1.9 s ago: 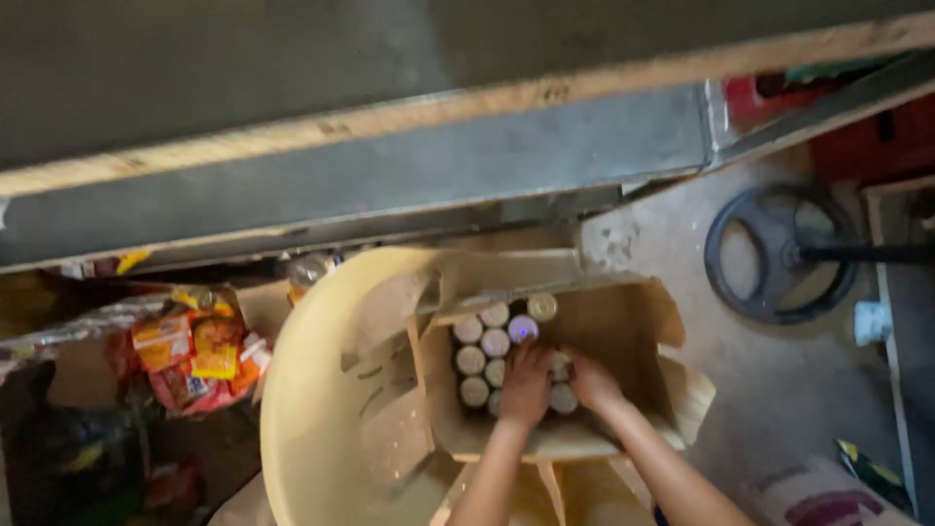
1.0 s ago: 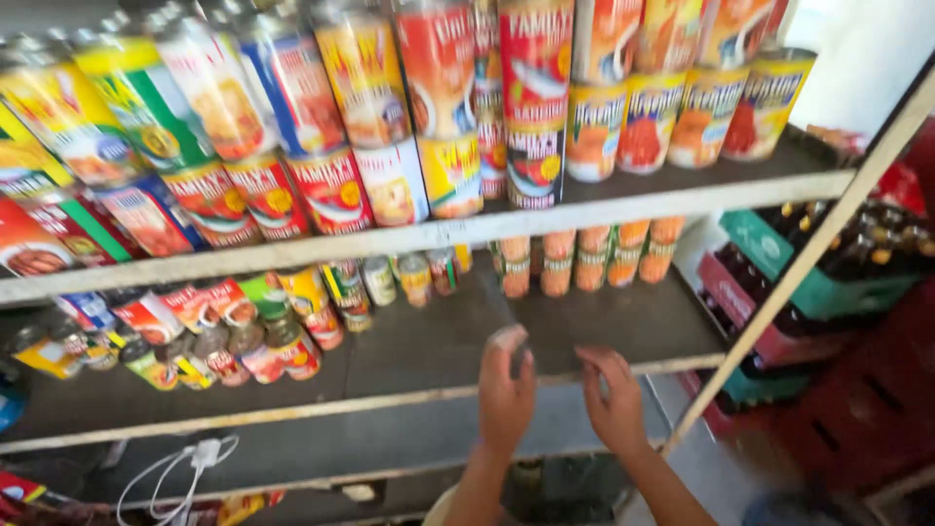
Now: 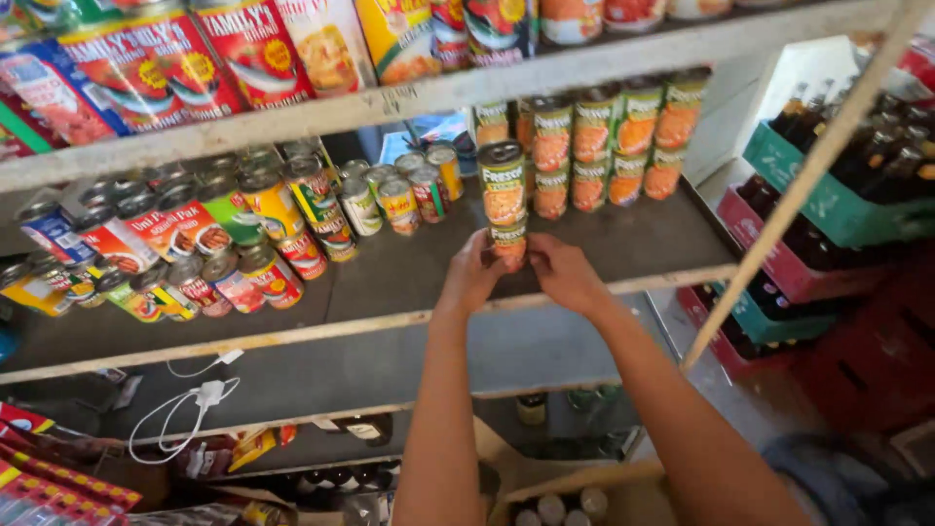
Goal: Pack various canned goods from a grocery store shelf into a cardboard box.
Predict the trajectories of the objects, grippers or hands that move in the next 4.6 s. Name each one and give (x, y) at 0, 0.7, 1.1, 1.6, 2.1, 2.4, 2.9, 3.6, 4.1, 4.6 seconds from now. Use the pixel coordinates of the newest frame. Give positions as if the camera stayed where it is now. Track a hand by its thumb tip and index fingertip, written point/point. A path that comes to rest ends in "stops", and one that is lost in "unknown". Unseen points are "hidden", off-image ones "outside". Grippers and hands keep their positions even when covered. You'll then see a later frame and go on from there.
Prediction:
green and orange Fresca tuna can: (503, 183) (507, 234) stops
green and orange Fresca tuna can: (508, 244) (509, 290) stops
green and orange Fresca tuna can: (551, 136) (551, 136) (556, 165) (562, 197) (569, 229) (584, 234) (559, 228) stops
green and orange Fresca tuna can: (551, 193) (551, 193) (554, 220) (559, 240) (562, 275) (572, 281) (549, 284) stops
green and orange Fresca tuna can: (592, 127) (592, 127) (592, 127) (592, 127) (592, 127) (592, 127) (592, 166) (593, 212) (594, 191) (583, 233)
green and orange Fresca tuna can: (589, 184) (589, 184) (589, 184) (589, 184) (589, 184) (589, 184) (570, 241) (586, 246) (582, 240) (576, 280)
left hand: (508, 260)/(498, 233) (560, 311)/(565, 288) (557, 244)/(529, 212) (558, 255)/(545, 235) (550, 270)/(525, 242) (559, 284)/(518, 254) (584, 263)/(556, 240) (582, 240)/(570, 229) (584, 242)/(567, 224) (578, 319)/(554, 281)
right hand: (535, 256)/(525, 239) (554, 271)/(561, 240) (564, 259)/(564, 234) (568, 251)/(569, 236) (575, 268)/(570, 257) (576, 277)/(571, 265) (590, 266)/(584, 255) (586, 251)/(603, 231) (573, 244)/(590, 221) (575, 281)/(580, 270)

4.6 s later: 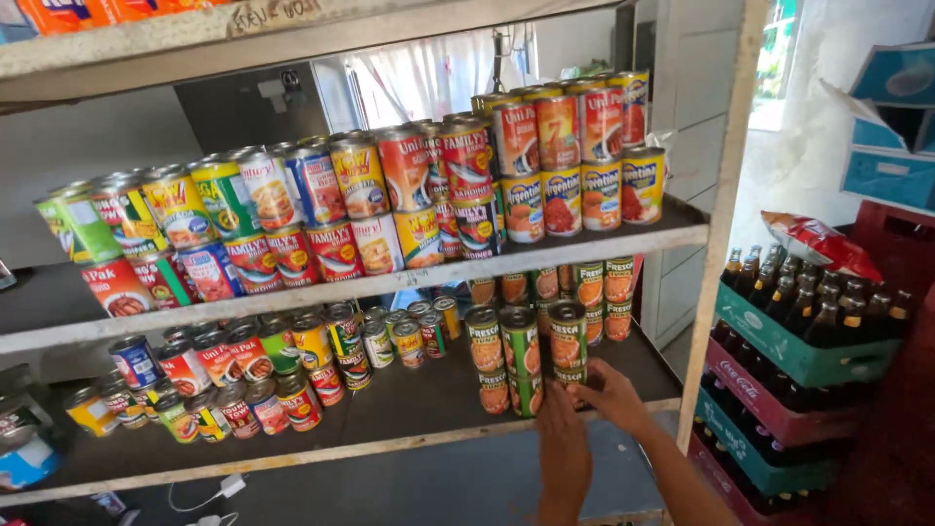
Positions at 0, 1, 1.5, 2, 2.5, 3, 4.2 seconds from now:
green and orange Fresca tuna can: (520, 340) (520, 340) (520, 340) (520, 340) (520, 340) (501, 328) outside
green and orange Fresca tuna can: (567, 336) (651, 424) outside outside outside stops
green and orange Fresca tuna can: (571, 384) (563, 349) stops
left hand: (578, 425)/(551, 386) (649, 439)/(619, 399) outside outside (603, 475)/(597, 446) (517, 367)/(503, 341) outside
right hand: (572, 386)/(576, 375) (658, 444)/(660, 403) outside outside (613, 491)/(609, 460) (532, 366)/(535, 339) outside

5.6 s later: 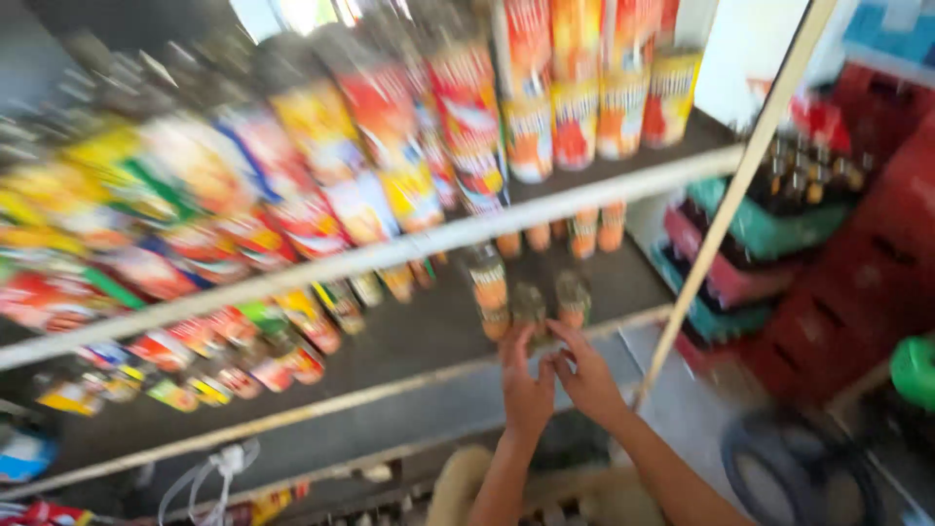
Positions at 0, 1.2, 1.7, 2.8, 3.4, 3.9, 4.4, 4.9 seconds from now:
green and orange Fresca tuna can: (485, 276) (652, 458) (618, 488) hidden hidden outside stops
green and orange Fresca tuna can: (495, 320) (495, 320) (495, 320) (495, 320) (507, 299) (623, 352) (639, 441) (602, 483)
left hand: (546, 353)/(538, 323) (639, 452)/(630, 418) (617, 482)/(609, 448) (546, 388)/(551, 351) (524, 312)/(501, 280) (629, 373)/(619, 335) (647, 474)/(630, 434) (594, 491)/(589, 475)
right hand: (558, 357)/(550, 322) (663, 457)/(663, 422) (630, 476)/(626, 449) (560, 389)/(559, 350) (532, 336)/(539, 294) (630, 383)/(632, 349) (649, 472)/(642, 433) (603, 488)/(597, 461)

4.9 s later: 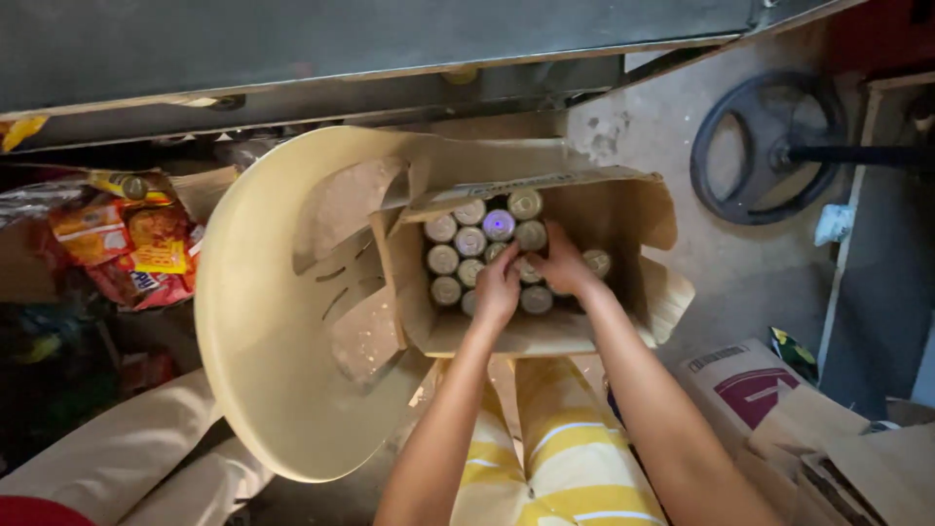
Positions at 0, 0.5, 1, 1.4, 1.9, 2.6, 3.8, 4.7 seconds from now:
green and orange Fresca tuna can: hidden hidden hidden hidden (823, 312) (557, 261) hidden hidden
left hand: (515, 263)/(515, 242) (540, 238)/(545, 211) unknown
right hand: (527, 256)/(532, 222) (548, 251)/(553, 217) outside unknown

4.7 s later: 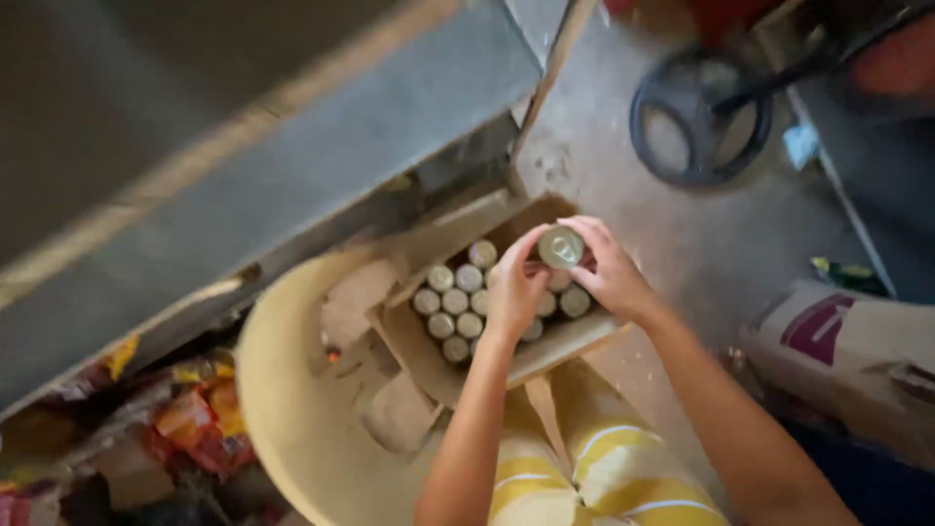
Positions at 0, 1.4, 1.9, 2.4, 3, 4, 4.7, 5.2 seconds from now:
green and orange Fresca tuna can: outside outside outside (248, 52) (161, 309) (135, 341) stops
green and orange Fresca tuna can: outside outside outside outside outside outside outside (114, 130)
green and orange Fresca tuna can: outside outside outside outside outside outside outside (285, 195)
left hand: (548, 265)/(544, 223) outside outside (278, 110)/(155, 32) (193, 350)/(32, 328) outside outside (387, 224)/(286, 185)
right hand: (569, 265)/(567, 219) outside outside (323, 109)/(270, 30) (282, 304)/(232, 273) outside outside (319, 174)/(290, 103)

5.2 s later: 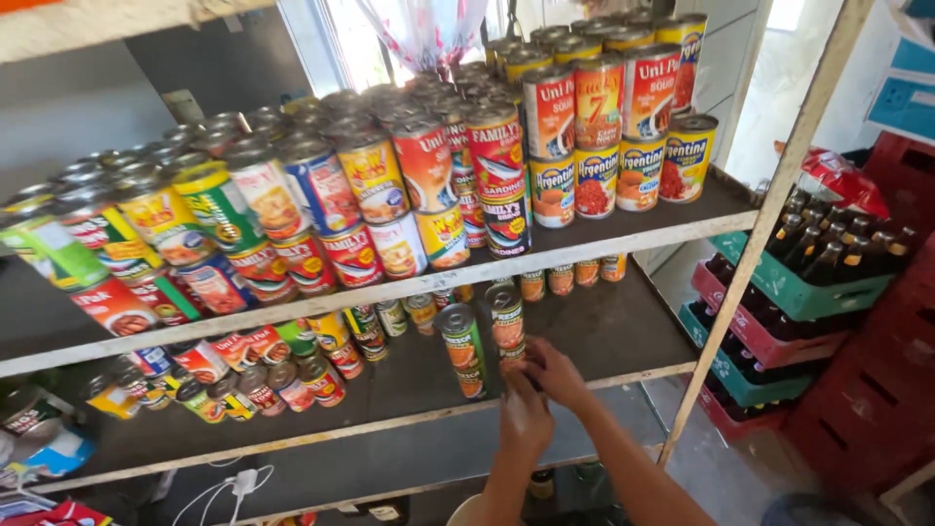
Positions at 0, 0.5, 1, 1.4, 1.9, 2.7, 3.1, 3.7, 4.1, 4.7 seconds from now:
yellow Argentina corned beef can: hidden hidden hidden (603, 236) (617, 272) (611, 302) (636, 298) (714, 74) (688, 71) (711, 75)
yellow Argentina corned beef can: (614, 269) (614, 269) (605, 270) (603, 250) (612, 311) (605, 353) stops
left hand: (542, 394)/(511, 361) (552, 389)/(539, 351) (607, 297)/(598, 274) (602, 284)/(597, 261) (613, 325)/(613, 299) (606, 336)/(586, 300) (616, 329)/(598, 303) (658, 127)/(642, 89) (652, 147)/(661, 116) (655, 230)/(658, 204)
right hand: (522, 364)/(523, 336) (535, 359)/(529, 337) (607, 275)/(624, 254) (594, 259)/(617, 250) (604, 309)/(618, 284) (604, 334)/(616, 299) (634, 321)/(637, 284) (684, 107)/(694, 72) (666, 133)/(670, 111) (668, 232)/(679, 206)

